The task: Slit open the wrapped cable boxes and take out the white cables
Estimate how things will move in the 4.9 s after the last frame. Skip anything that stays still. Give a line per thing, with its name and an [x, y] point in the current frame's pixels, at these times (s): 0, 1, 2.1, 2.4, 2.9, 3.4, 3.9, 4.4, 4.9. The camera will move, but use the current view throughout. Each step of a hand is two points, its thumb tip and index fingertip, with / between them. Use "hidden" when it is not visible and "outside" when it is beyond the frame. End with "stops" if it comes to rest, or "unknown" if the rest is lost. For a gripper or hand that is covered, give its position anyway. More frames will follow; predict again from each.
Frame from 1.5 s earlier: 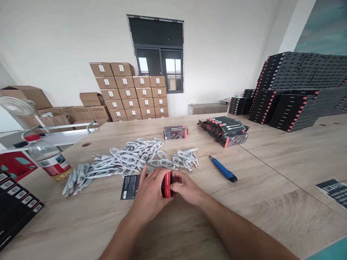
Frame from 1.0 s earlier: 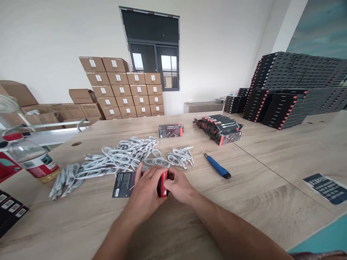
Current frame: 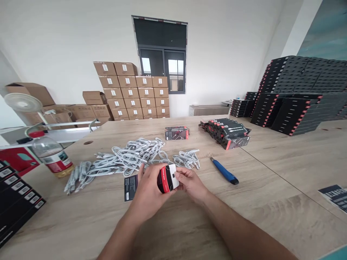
black and red cable box: [147, 184] [136, 189] [139, 185] [143, 184] [132, 184] [130, 194] [130, 198] [132, 194] [149, 172]
black inner tray: hidden hidden hidden hidden [176, 169] [176, 179] [178, 182] [176, 175] hidden
coiled white cable: hidden hidden hidden hidden [173, 172] [174, 181] [184, 164] [198, 158] [198, 158]
left hand: [172, 186]/[167, 167] [162, 180]/[168, 167] [162, 183]/[169, 168] [165, 184]/[172, 170] [158, 183]/[160, 165] [158, 191]/[164, 171] [159, 197]/[163, 174] [163, 191]/[164, 166] [165, 174]/[143, 154]

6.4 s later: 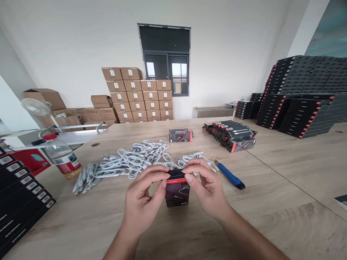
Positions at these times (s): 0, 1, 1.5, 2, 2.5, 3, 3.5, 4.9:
black and red cable box: [177, 189] [107, 161] hidden hidden hidden hidden hidden hidden
black and red cable box: [181, 134] [181, 134] [181, 134] [181, 134] [181, 134] [174, 137] [173, 150] [142, 179]
blue utility knife: [230, 176] [230, 176] [230, 176] [230, 176] [230, 176] [230, 176] [230, 176] [176, 189]
left hand: [164, 180]/[170, 178] [93, 191]/[101, 155] unknown

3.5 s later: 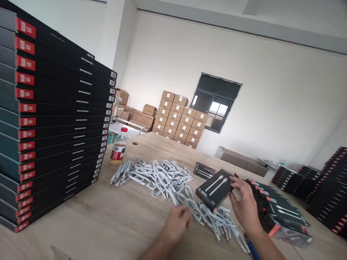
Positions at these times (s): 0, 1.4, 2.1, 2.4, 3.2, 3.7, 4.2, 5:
black and red cable box: [216, 189] [196, 208] [200, 212] [201, 212] [202, 213] [211, 240] outside [190, 204]
blue utility knife: [253, 249] [212, 240] [208, 239] [208, 239] [211, 239] [222, 232] [230, 231] [221, 233]
left hand: [195, 207]/[192, 221] [181, 191]/[195, 199] [185, 195]/[197, 203] [186, 195]/[199, 203] [186, 195]/[200, 204] [199, 206]/[211, 236] [206, 223]/[213, 256] [178, 186]/[192, 194]
right hand: [230, 189]/[229, 186] [212, 242]/[209, 228] [207, 243]/[204, 231] [206, 243]/[203, 230] [209, 242]/[205, 229] [219, 231]/[217, 221] [224, 231]/[223, 217] [218, 233]/[216, 223]

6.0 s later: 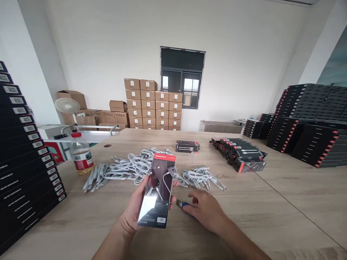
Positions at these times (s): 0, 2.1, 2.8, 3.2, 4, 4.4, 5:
black and red cable box: [158, 191] [162, 181] [146, 175] [155, 177] [167, 185] stops
blue utility knife: [190, 208] [201, 215] [194, 209] [192, 206] [182, 210] [186, 209] [185, 212]
left hand: [152, 174]/[172, 179] [153, 171]/[171, 173] [147, 175]/[143, 167] [162, 185]/[152, 164] [176, 194]/[168, 167] [173, 189]/[165, 164] [174, 192]/[167, 166]

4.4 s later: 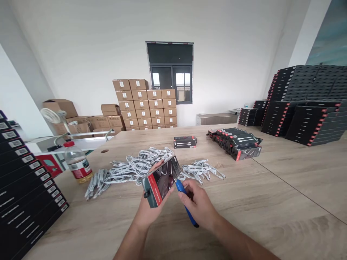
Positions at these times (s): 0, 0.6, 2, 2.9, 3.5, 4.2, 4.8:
black and red cable box: [162, 181] [164, 181] [160, 201] [176, 198] [159, 188] [176, 196] [191, 232]
blue utility knife: [187, 202] [186, 205] [204, 184] [197, 193] [240, 188] [244, 190] [244, 190]
clear plastic wrap: hidden hidden hidden hidden hidden [179, 195] [210, 193]
left hand: [173, 185]/[162, 162] [174, 188]/[164, 163] [142, 177]/[150, 174] [176, 184]/[173, 180] [155, 178]/[161, 174] [171, 177]/[180, 182] [195, 228]/[206, 222]
right hand: [180, 193]/[181, 190] [179, 193]/[180, 192] [194, 175]/[197, 175] [188, 179]/[191, 181] [232, 175]/[235, 177] [187, 193]/[193, 203] [217, 167]/[223, 174]

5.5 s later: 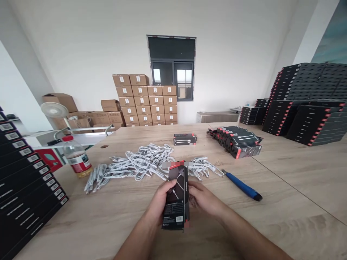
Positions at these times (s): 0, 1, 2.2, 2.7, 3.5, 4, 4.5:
black and red cable box: [176, 196] [151, 176] [165, 190] [163, 187] [156, 185] [158, 189] [158, 190]
clear plastic wrap: [186, 198] [238, 187] hidden hidden hidden hidden hidden
left hand: [178, 179]/[180, 184] [146, 173]/[146, 168] [166, 178]/[163, 173] [163, 174]/[160, 167] [172, 190]/[173, 168] [175, 196]/[181, 176] [176, 199]/[186, 185]
right hand: [183, 186]/[180, 188] [239, 181]/[252, 189] [236, 170]/[232, 169] [168, 202]/[167, 207] [178, 184]/[172, 177] [176, 192]/[171, 192] [181, 198]/[175, 194]

